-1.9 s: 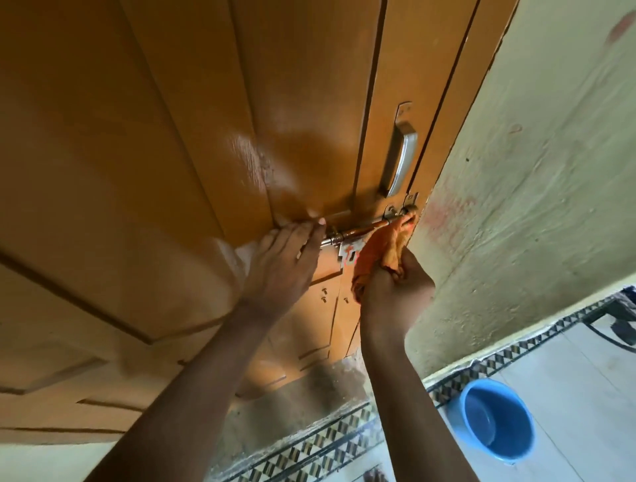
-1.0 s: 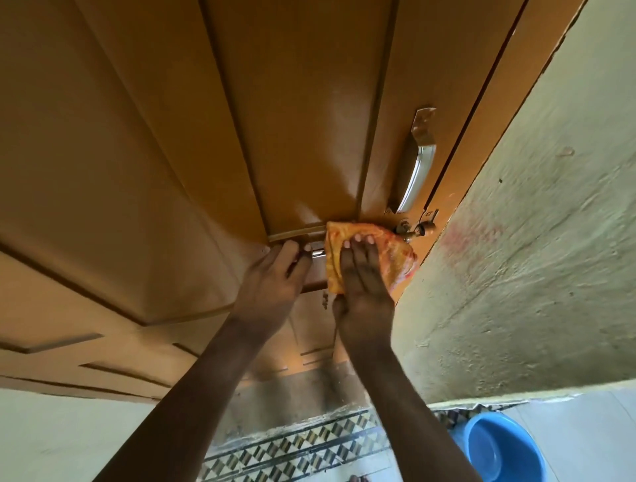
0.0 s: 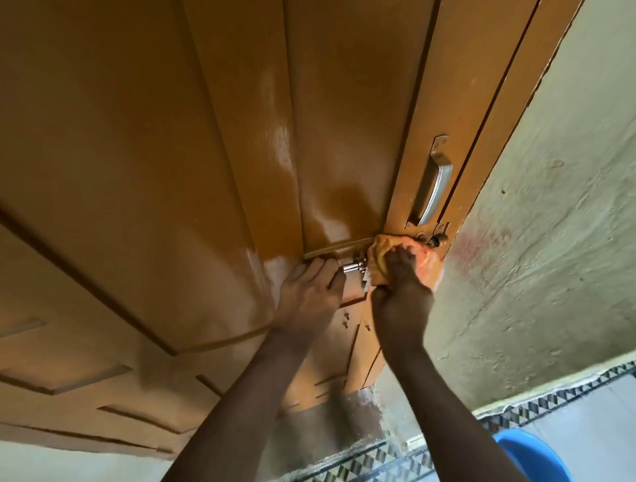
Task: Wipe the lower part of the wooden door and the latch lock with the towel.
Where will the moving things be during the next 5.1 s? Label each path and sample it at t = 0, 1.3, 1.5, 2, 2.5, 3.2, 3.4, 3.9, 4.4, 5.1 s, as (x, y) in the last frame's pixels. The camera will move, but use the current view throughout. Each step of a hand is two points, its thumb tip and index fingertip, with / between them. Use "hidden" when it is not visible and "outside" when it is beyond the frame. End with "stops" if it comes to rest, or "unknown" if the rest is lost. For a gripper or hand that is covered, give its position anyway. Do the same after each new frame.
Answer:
orange towel: (405, 258) (420, 261) (391, 270) (420, 264) (413, 263) (402, 266) (388, 274) (396, 284) (386, 283) (365, 297)
right hand: (385, 288)/(391, 253) (408, 288)/(410, 251) (390, 299)/(383, 263) (422, 293)/(417, 255) (397, 280)/(395, 250) (385, 289)/(398, 251) (386, 305)/(390, 265) (408, 291)/(416, 273) (380, 298)/(388, 274) (376, 300)/(368, 286)

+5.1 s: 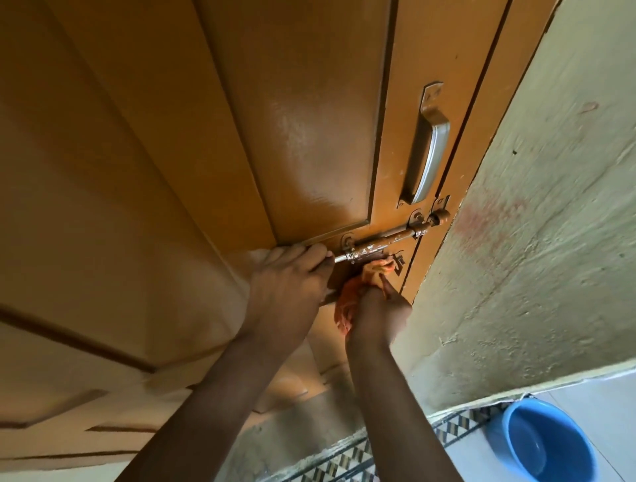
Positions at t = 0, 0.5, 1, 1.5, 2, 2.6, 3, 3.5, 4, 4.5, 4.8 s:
orange towel: (358, 290) (352, 290) (351, 295) (357, 294) (347, 311) (360, 286) (358, 281) (371, 268) (403, 255) (377, 274) (353, 313)
left hand: (321, 271)/(327, 258) (321, 268)/(325, 263) (320, 271)/(325, 265) (322, 269)/(328, 263) (318, 268)/(325, 264) (317, 266)/(326, 263) (324, 269)/(328, 260) (312, 268)/(326, 259) (310, 270)/(327, 255) (308, 281)/(324, 255) (313, 271)/(325, 254)
right hand: (371, 292)/(360, 279) (363, 287)/(361, 274) (372, 293)/(369, 284) (376, 287)/(382, 280) (362, 311)/(362, 300) (380, 278)/(365, 271) (361, 295)/(362, 265) (376, 281)/(395, 248) (388, 279)/(401, 253) (356, 309)/(368, 271) (363, 326)/(355, 309)

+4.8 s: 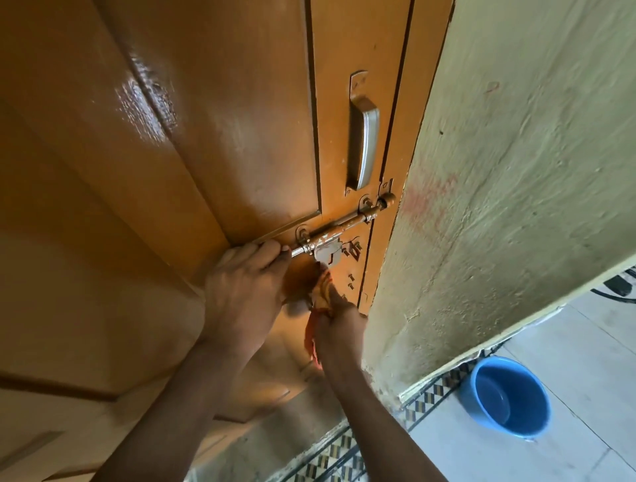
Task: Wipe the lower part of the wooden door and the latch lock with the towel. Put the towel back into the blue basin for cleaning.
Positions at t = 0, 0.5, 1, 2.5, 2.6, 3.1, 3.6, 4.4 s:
orange towel: (319, 303) (325, 277) (314, 276) (332, 280) (319, 298) (355, 360) (510, 446) outside
left hand: (272, 267)/(282, 249) (278, 272)/(282, 250) (278, 266)/(283, 251) (271, 286)/(280, 255) (270, 293)/(279, 255) (315, 336)/(339, 354) (471, 420)/(470, 407) outside
right hand: (330, 314)/(320, 299) (318, 300)/(316, 275) (325, 280)/(316, 276) (313, 319)/(317, 279) (321, 316)/(315, 292) (374, 375)/(357, 322) (586, 408)/(577, 381) outside

